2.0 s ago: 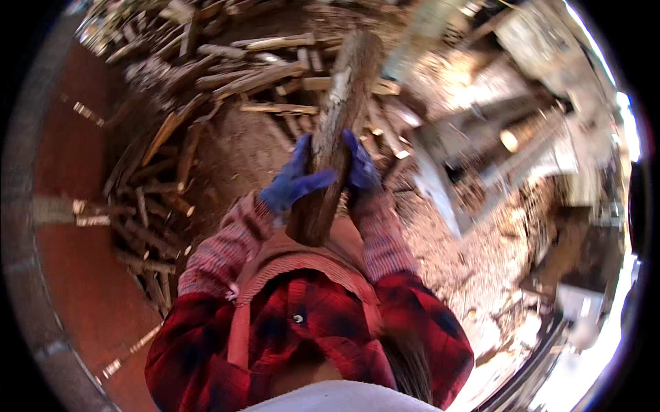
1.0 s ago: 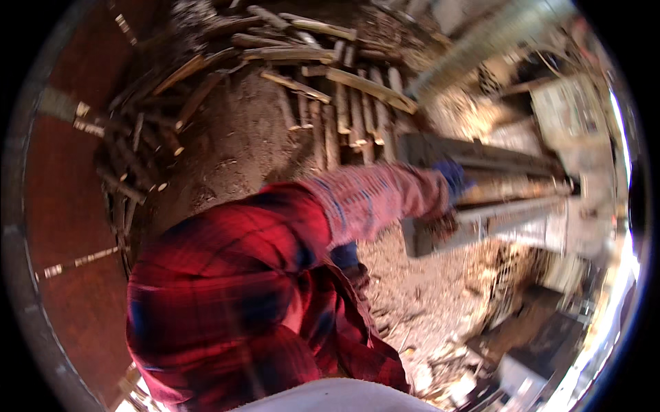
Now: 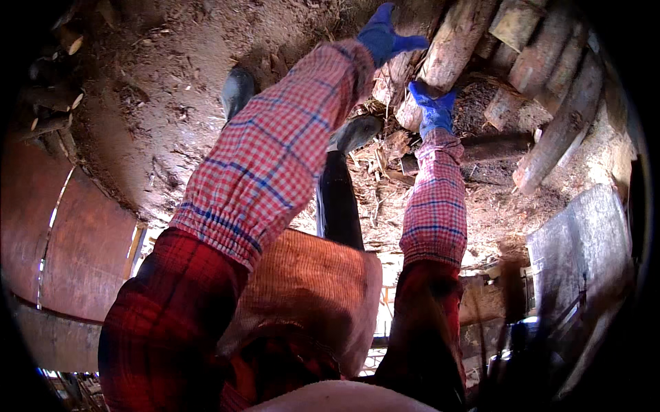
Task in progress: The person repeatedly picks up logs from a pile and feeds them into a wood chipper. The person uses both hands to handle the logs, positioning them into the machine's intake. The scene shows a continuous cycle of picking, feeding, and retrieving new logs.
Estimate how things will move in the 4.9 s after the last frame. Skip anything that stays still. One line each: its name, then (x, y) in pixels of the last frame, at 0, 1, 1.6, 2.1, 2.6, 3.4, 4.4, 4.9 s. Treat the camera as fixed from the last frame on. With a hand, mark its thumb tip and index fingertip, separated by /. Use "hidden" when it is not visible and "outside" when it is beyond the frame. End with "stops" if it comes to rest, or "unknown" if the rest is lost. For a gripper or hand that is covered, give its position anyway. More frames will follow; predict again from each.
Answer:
long reddish-brown log: (400, 62) hidden outside outside outside outside outside outside
thick log with peeling bark: (452, 46) outside outside outside (548, 388) outside outside outside
left hand: (420, 52)/(391, 10) outside outside outside outside (504, 406)/(520, 409) outside outside
right hand: (448, 84)/(433, 81) (342, 383)/(330, 371) (416, 411)/(426, 400) outside (527, 379)/(539, 375) outside outside outside

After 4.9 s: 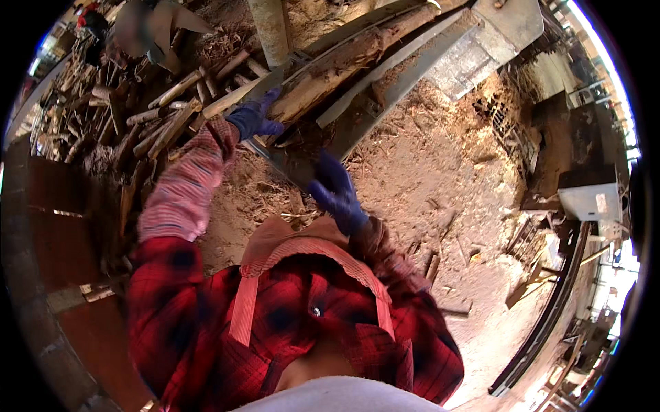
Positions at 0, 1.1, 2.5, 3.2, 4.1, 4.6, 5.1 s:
thick log with peeling bark: (325, 77) (308, 45) hidden hidden hidden hidden hidden
pale yellowish log: (229, 100) (229, 100) (209, 85) (180, 61) (346, 47) hidden hidden
rough brown log: hidden hidden hidden hidden (248, 78) (248, 78) (261, 83)
left hand: (280, 127)/(278, 86) (215, 202)/(216, 201) (208, 99)/(215, 103) (209, 59)/(219, 63) (190, 115)/(192, 117) (199, 160)/(202, 164) (199, 171)/(201, 179)
right hand: (313, 187)/(323, 157) (200, 183)/(208, 178) (218, 104)/(217, 107) (169, 114)/(197, 105) (318, 93)/(356, 80) (250, 118)/(260, 123) (282, 89)/(280, 91)

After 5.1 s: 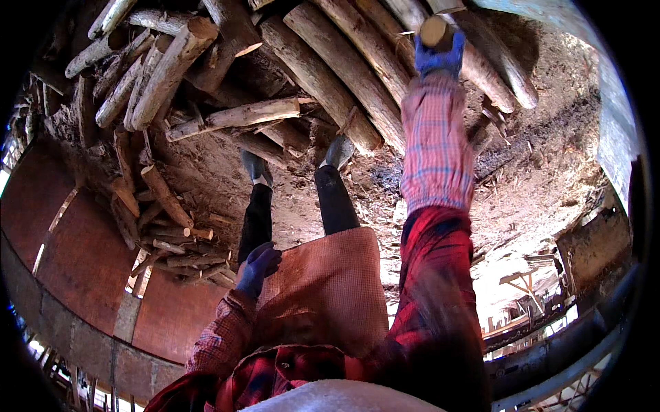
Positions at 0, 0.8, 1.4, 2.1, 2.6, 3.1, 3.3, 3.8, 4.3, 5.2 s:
rough brown log: (436, 29) outside outside hidden (540, 402) hidden hidden hidden hidden hidden
smooth grey-brown log: (170, 72) (170, 72) (170, 72) (170, 72) (170, 72) (170, 72) (170, 72) (174, 102) (181, 223) (531, 373)
left hand: (268, 251)/(271, 245) (375, 388)/(387, 355) (404, 408)/(438, 377) (203, 220)/(201, 217) (264, 270)/(261, 258) (205, 215)/(206, 207) (168, 212)/(177, 208) (169, 184)/(182, 178) (164, 297)/(174, 270) (316, 305)/(315, 289)
right hand: (458, 37)/(442, 25) (308, 376)/(332, 352) (457, 402)/(477, 401) outside (522, 365)/(537, 367) (286, 299)/(336, 255) (226, 93)/(250, 80) (202, 53)/(223, 43) (170, 258)/(177, 240) (536, 355)/(553, 358)

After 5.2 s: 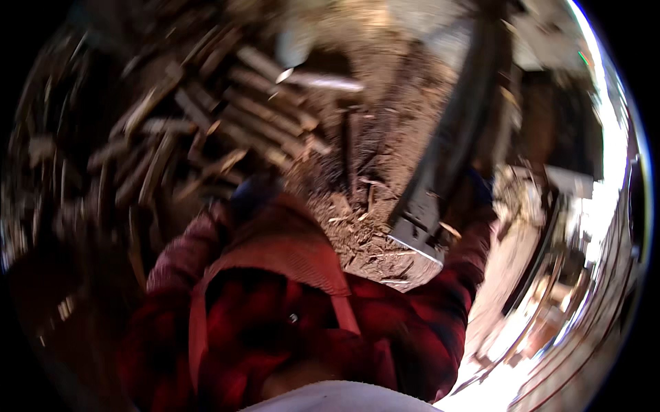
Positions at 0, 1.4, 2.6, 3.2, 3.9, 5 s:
olive-tan log: (254, 144) (248, 152) (444, 181) hidden hidden hidden
thin pale log: (209, 173) (209, 173) (209, 173) (202, 176) (218, 126) (474, 185)
left hand: (281, 192)/(278, 184) (243, 156)/(245, 159) (245, 189)/(245, 192) (244, 220)/(246, 220) (246, 145)/(249, 144) (254, 186)/(256, 183)
right hand: (481, 174)/(499, 163) (254, 183)/(261, 181) (353, 149)/(380, 131) (244, 177)/(244, 165) (238, 194)/(249, 180) (436, 227)/(461, 225)

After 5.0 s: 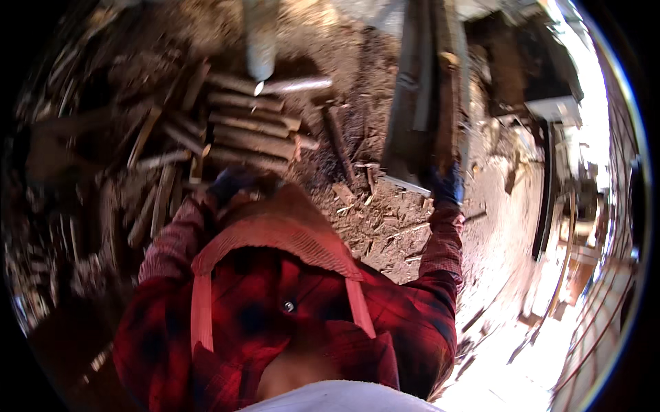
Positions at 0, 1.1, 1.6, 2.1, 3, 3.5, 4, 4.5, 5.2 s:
thin pale log: (447, 113) hidden hidden (447, 45) (447, 45) hidden hidden hidden hidden
dark brown log: (247, 159) (247, 159) (234, 170) (255, 169) (420, 31) outside (410, 78) (370, 111) (403, 166)
thick mottled tan log: (254, 141) (254, 141) (234, 146) (313, 96) (500, 139) (464, 83) (465, 109) (464, 73) hidden
left hand: (254, 181)/(254, 179) (275, 162)/(280, 164) (244, 182)/(241, 183) (248, 178)/(257, 183) (416, 42)/(417, 35) outside (382, 97)/(383, 78) (332, 161)/(333, 155) (422, 193)/(418, 180)
right hand: (430, 164)/(452, 158) (274, 136)/(282, 121) (246, 173)/(250, 171) (317, 167)/(317, 161) (440, 199)/(455, 192) (428, 144)/(447, 142) (429, 118)/(446, 122) (336, 174)/(359, 160) (375, 236)/(397, 214)

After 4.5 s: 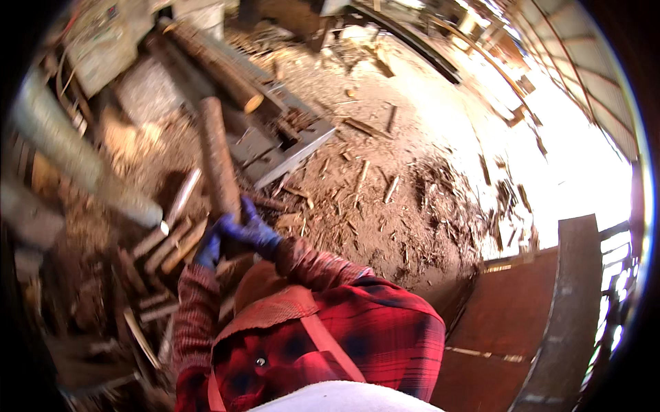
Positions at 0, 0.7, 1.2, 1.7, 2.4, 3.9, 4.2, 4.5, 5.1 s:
dark brown log: (219, 160) (271, 163) (259, 99) (192, 76) (192, 76) (192, 76) (192, 76) (192, 76) hidden
slender brown log: (233, 328) (233, 328) (233, 328) (233, 328) (238, 325) (219, 322) (213, 317) (172, 263) (151, 100)
smooth brown log: (213, 314) (213, 314) (213, 314) (213, 314) (218, 311) (145, 234) (192, 140) (231, 124) (233, 107)
left hand: (227, 217)/(230, 212) (272, 168)/(276, 161) (252, 240)/(234, 234) (239, 329)/(241, 332) (246, 304)/(250, 306) (213, 322)/(222, 319) (202, 314)/(215, 310) (172, 269)/(181, 264) (145, 52)/(125, 31)
right hand: (226, 223)/(237, 197) (296, 227)/(298, 196) (293, 158)/(303, 127) (216, 207)/(213, 177) (243, 298)/(234, 287) (197, 229)/(195, 222) (250, 180)/(256, 142) (275, 166)/(281, 131) (260, 155)/(266, 123)

